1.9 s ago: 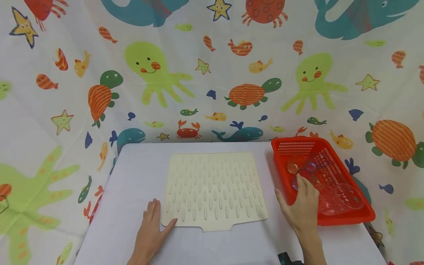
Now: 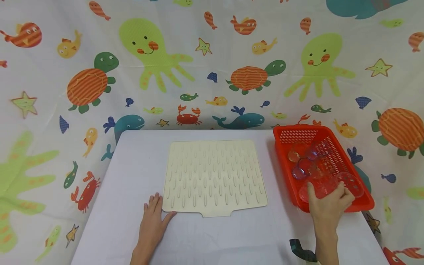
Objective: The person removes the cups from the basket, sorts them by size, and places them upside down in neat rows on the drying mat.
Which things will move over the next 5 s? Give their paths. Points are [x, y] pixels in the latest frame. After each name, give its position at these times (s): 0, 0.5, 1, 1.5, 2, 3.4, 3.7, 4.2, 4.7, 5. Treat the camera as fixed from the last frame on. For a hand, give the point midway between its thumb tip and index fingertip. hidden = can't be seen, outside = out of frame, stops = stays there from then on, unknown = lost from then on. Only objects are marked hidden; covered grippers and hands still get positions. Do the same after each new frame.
pink transparent cup: [318, 188] [318, 188] [318, 187] [318, 187] [319, 186] [290, 168] [279, 166] [260, 168] [245, 171] [238, 173]
right hand: [324, 184] [325, 184] [322, 183] [320, 184] [321, 180] [293, 167] [279, 165] [258, 169] [243, 173] [237, 175]

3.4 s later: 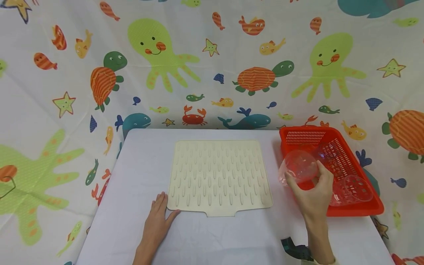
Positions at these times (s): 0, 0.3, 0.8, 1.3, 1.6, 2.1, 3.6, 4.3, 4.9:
pink transparent cup: [297, 169] [285, 167] [266, 168] [250, 171] [244, 174] [235, 178] [222, 190] [220, 190] [218, 189]
right hand: [300, 168] [285, 166] [264, 170] [249, 173] [242, 175] [233, 179] [220, 191] [221, 190] [213, 196]

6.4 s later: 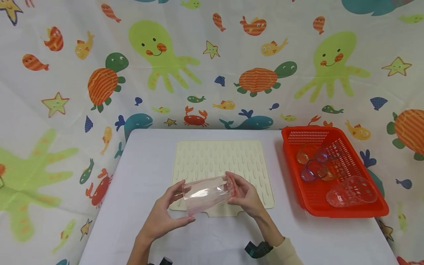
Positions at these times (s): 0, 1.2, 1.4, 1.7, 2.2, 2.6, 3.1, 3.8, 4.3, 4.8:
pink transparent cup: [208, 194] [201, 163] [199, 157] [197, 150] [193, 145] stops
left hand: [186, 200] [179, 200] [176, 202] [173, 202] stops
right hand: [223, 187] [203, 155] [199, 149] [195, 141] [189, 137] [188, 138] [186, 137] [187, 137] [189, 133] [191, 131]

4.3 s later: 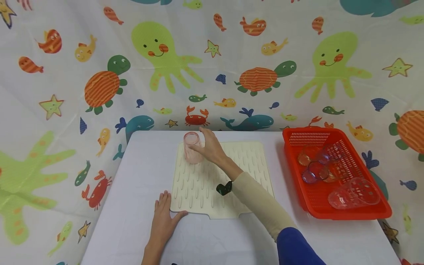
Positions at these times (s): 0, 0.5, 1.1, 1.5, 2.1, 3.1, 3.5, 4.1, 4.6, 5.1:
right hand: [190, 137] [193, 135] [199, 137] [207, 137] [223, 138] [264, 141] [289, 143] [327, 154] [350, 171] [363, 183]

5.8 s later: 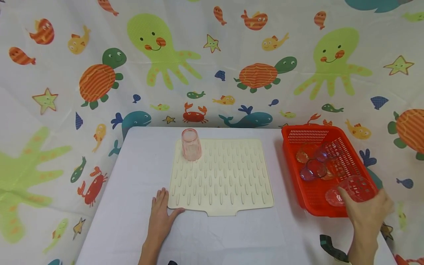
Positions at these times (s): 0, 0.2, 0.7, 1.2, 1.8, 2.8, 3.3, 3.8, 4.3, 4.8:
large clear cup: [350, 191] [350, 191] [350, 191] [352, 192] [352, 187] [342, 172] [324, 169] [304, 166] [286, 165] [268, 165]
right hand: [361, 188] [361, 189] [361, 192] [362, 193] [366, 185] [351, 169] [331, 166] [307, 164] [286, 164] [265, 165]

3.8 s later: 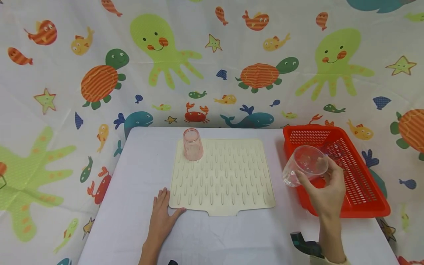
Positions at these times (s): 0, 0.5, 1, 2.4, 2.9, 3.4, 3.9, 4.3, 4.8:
large clear cup: [305, 166] [287, 164] [268, 164] [235, 165] [231, 168] [225, 177] [223, 184] stops
left hand: [173, 202] [172, 202] [172, 202] [213, 186] [218, 181] [215, 179] [218, 184] stops
right hand: [308, 164] [287, 164] [267, 165] [234, 167] [231, 169] [225, 177] [222, 184] [224, 185] [216, 191]

